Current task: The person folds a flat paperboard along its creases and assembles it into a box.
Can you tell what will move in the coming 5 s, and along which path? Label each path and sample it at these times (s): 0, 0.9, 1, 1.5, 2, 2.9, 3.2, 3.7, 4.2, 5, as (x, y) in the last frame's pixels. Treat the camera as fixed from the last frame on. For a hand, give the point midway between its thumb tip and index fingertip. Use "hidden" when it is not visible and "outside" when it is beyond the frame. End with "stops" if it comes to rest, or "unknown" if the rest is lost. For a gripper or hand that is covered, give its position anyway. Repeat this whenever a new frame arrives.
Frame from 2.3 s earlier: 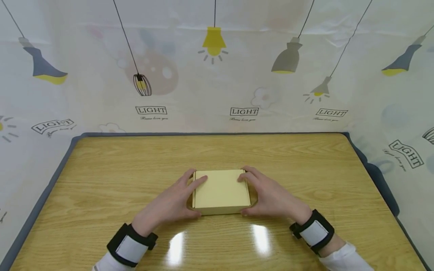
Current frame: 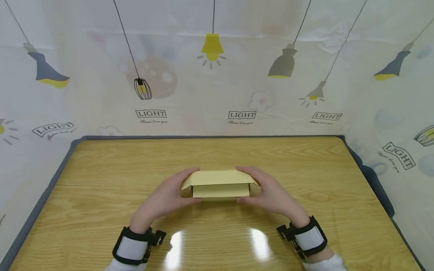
left hand: (202, 182) (203, 179) (200, 177) (192, 175) (192, 173) (195, 171) stops
right hand: (236, 182) (237, 182) (239, 181) (247, 178) (252, 179) (246, 181) stops

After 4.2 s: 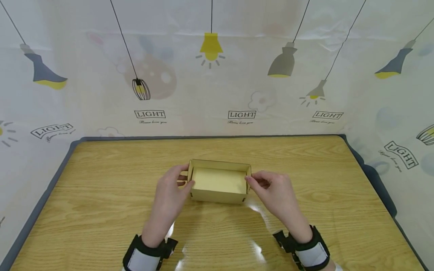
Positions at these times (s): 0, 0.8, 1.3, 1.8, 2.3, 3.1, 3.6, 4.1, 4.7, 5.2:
left hand: (195, 173) (196, 173) (195, 173) (195, 173) (197, 174) (196, 173) (202, 172) (204, 176) stops
right hand: (246, 178) (245, 179) (245, 179) (246, 178) (247, 178) (247, 179) (241, 174) (237, 179) stops

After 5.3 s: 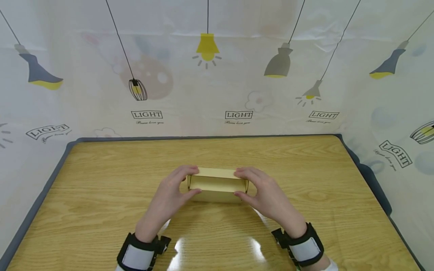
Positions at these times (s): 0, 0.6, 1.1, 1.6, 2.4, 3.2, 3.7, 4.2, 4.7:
left hand: (202, 179) (202, 182) (202, 184) (201, 186) (203, 187) (205, 185) (205, 184) (207, 187) (210, 188)

